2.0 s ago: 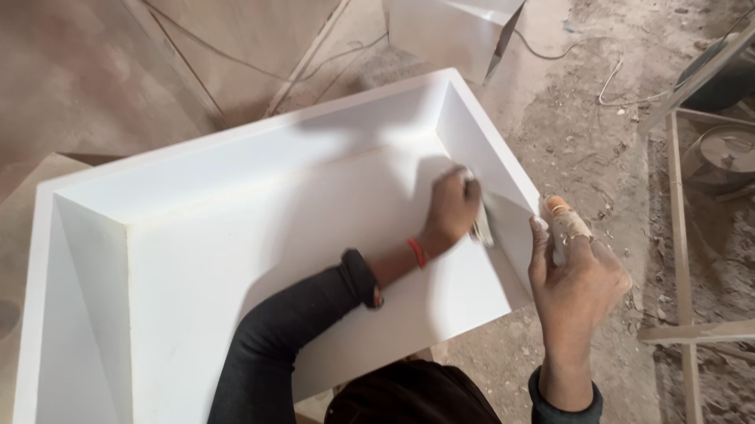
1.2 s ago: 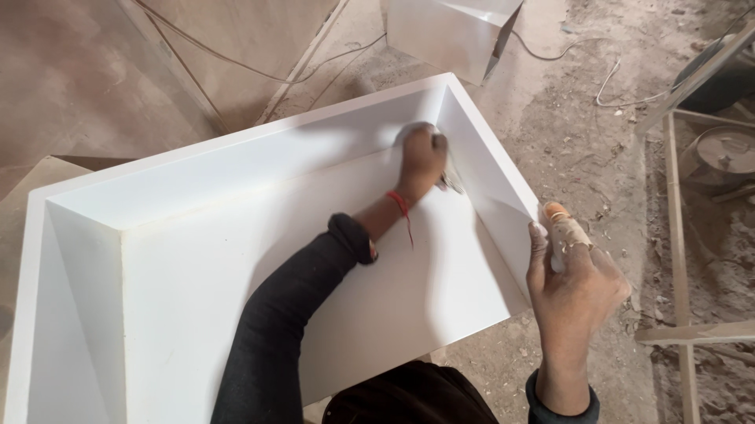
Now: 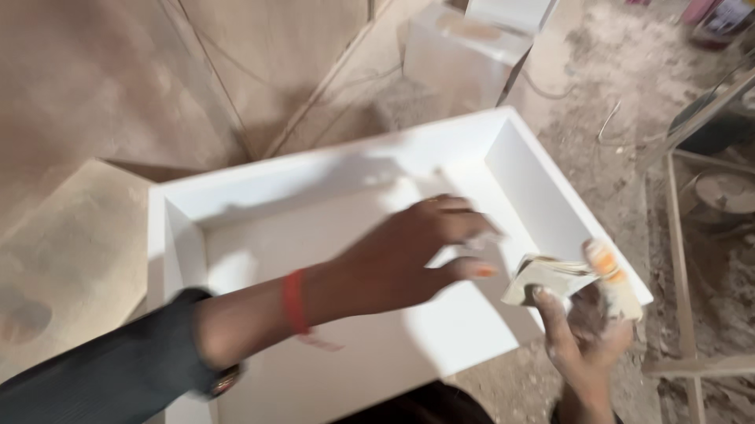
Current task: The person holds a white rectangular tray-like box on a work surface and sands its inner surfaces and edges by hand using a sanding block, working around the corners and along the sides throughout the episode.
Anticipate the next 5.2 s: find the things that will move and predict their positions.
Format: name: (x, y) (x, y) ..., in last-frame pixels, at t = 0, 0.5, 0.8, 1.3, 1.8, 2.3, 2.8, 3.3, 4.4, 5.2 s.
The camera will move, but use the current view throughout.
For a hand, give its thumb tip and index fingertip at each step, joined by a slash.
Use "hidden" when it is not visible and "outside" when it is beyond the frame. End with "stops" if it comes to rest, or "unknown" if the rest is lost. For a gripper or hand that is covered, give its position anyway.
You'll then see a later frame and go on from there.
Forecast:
white rectangular tray-like box: (366, 283) (378, 265) (381, 252) (398, 224) (391, 239) (393, 249) (384, 253) (373, 256) (378, 255) (392, 260)
beige sanding block: (549, 280) (489, 271) (493, 266) (494, 261) (494, 274) (489, 271) (487, 270) (568, 276) (508, 157) (513, 154)
left hand: (478, 271)/(488, 239) (299, 143)/(299, 133) (307, 172)/(302, 152) (322, 172)/(310, 161) (320, 175)/(312, 156) (315, 173)/(301, 167) (307, 172)/(295, 158) (312, 172)/(302, 158) (311, 164)/(297, 158) (316, 167)/(303, 160)
right hand: (539, 288)/(575, 247) (499, 278)/(511, 280) (501, 277)/(511, 287) (511, 249)/(525, 235) (504, 276)/(520, 270) (499, 277)/(513, 269) (494, 284)/(497, 276) (580, 304)/(577, 271) (519, 176)/(516, 142) (522, 167)/(524, 133)

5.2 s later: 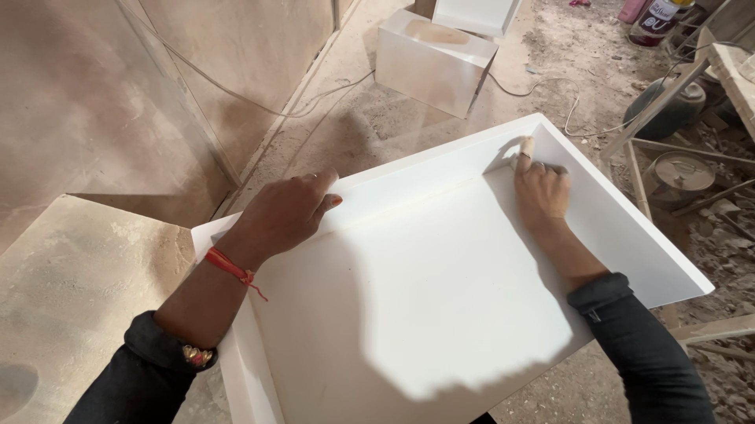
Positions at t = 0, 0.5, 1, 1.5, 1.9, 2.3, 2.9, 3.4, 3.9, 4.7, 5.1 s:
beige sanding block: (523, 163) (526, 164) (526, 168) (522, 162) (564, 201) (558, 233) (535, 173) (521, 177) (518, 176) (512, 178) (531, 172)
right hand: (533, 175)/(533, 141) (537, 180)/(536, 146) (538, 184)/(535, 152) (528, 173)/(527, 145) (560, 207)/(567, 179) (566, 239)/(573, 232) (541, 176)/(546, 159) (529, 194)/(521, 167) (525, 192)/(518, 165) (526, 194)/(517, 168) (535, 181)/(540, 170)

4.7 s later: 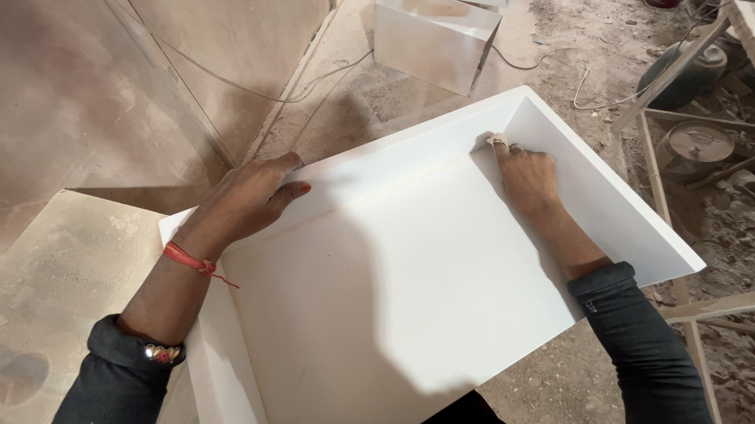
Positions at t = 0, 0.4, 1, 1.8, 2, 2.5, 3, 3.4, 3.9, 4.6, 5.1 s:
beige sanding block: (498, 151) (510, 145) (472, 200) stops
right hand: (515, 167)/(505, 141) (522, 152)/(527, 141) (506, 175)/(496, 145) (502, 172)/(496, 148) (494, 168)/(494, 149) (496, 169)/(496, 156) (495, 156)/(490, 139) (492, 168)/(495, 152) (503, 165)/(502, 148) (500, 195)/(500, 162) (511, 183)/(517, 168)

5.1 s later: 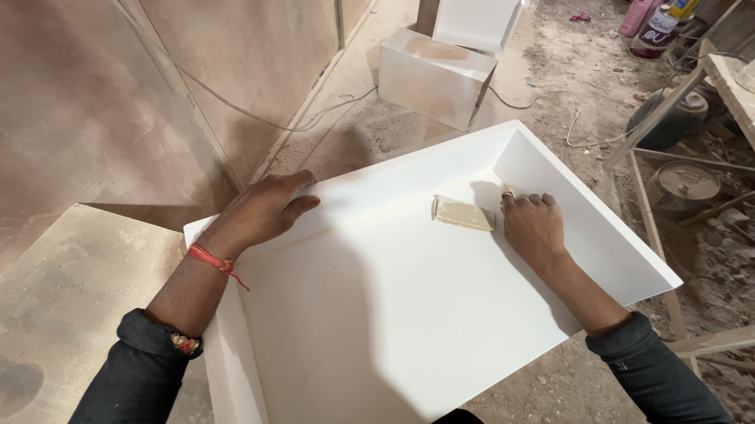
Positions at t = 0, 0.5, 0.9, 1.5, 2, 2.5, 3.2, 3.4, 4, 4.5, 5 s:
white rectangular tray-like box: (401, 285) (397, 284) (395, 284) (395, 286) (400, 286) (402, 285) (406, 286) (407, 287) (408, 289) (415, 287) (423, 288)
beige sanding block: (464, 214) (464, 214) (459, 213) (547, 246) (495, 180) (496, 184) (489, 183) (484, 178) (480, 180) (459, 192) (477, 185)
left hand: (317, 202)/(311, 187) (317, 202)/(312, 184) (317, 202)/(312, 184) (320, 204)/(312, 193) (322, 207)/(307, 200) (325, 207)/(309, 203) (327, 207)/(314, 198) (326, 209)/(311, 201) (327, 207)/(313, 198) (328, 206)/(318, 193) (333, 208)/(324, 192)
right hand: (507, 212)/(512, 198) (524, 232)/(520, 213) (469, 241)/(469, 204) (561, 262)/(558, 235) (518, 200)/(505, 180) (525, 204)/(507, 191) (517, 195)/(505, 187) (513, 193)/(503, 186) (511, 199)/(499, 189) (483, 202)/(479, 189) (498, 200)/(493, 193)

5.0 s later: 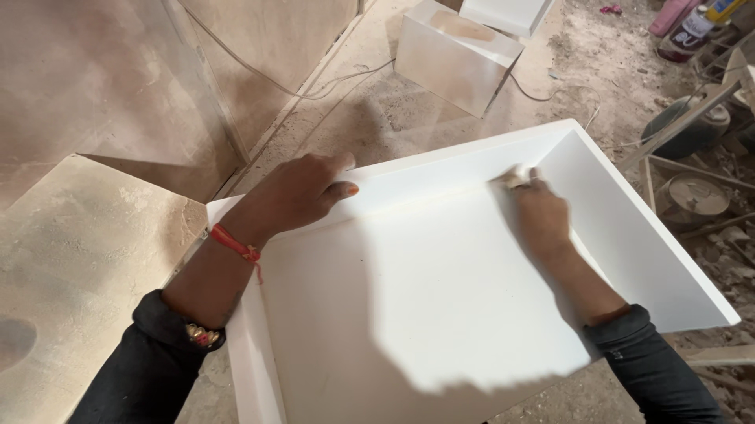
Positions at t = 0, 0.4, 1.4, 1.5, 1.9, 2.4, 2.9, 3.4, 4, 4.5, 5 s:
white rectangular tray-like box: (442, 285) (443, 285) (450, 280) (451, 277) (458, 272) (458, 274) stops
beige sanding block: (511, 181) (469, 204) (446, 199) (374, 218) (416, 211) (337, 229) (422, 212) (461, 197) (483, 191) (374, 221) (307, 236)
left hand: (354, 191)/(346, 172) (351, 190)/(341, 173) (355, 187)/(352, 163) (358, 184)/(356, 155) (362, 177)/(359, 152) (365, 178)/(362, 152) (360, 183)/(351, 169) (361, 179)/(354, 167) (366, 177)/(357, 165) (361, 178)/(357, 161) (361, 177)/(359, 159)
right hand: (521, 197)/(516, 189) (492, 218)/(484, 206) (458, 210)/(454, 193) (378, 237)/(375, 224) (422, 224)/(409, 212) (356, 244)/(341, 233) (428, 220)/(420, 206) (454, 209)/(450, 199) (472, 204)/(471, 197) (384, 233)/(380, 220) (345, 246)/(341, 234)

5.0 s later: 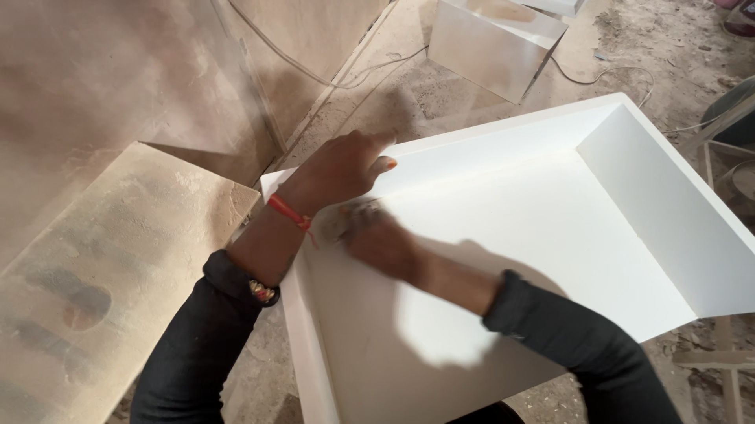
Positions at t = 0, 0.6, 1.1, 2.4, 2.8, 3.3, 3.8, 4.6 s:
white rectangular tray-like box: (486, 261) (472, 268) (453, 267) (453, 274) (460, 273) (474, 261) (470, 264) (457, 269)
beige sanding block: (342, 221) (492, 189) (459, 202) (520, 203) (514, 201) (441, 206) (337, 214) (322, 238)
left hand: (395, 163)/(393, 146) (391, 170)/(386, 153) (378, 173)/(362, 165) (363, 185)/(358, 175) (366, 186)/(359, 176) (377, 173)/(367, 162) (372, 174)/(368, 159) (365, 175)/(363, 158)
right hand: (378, 232)/(375, 221) (499, 201)/(495, 188) (469, 205)/(468, 196) (536, 202)/(531, 187) (533, 205)/(529, 189) (462, 218)/(462, 205) (342, 226)/(345, 214) (338, 253)/(345, 234)

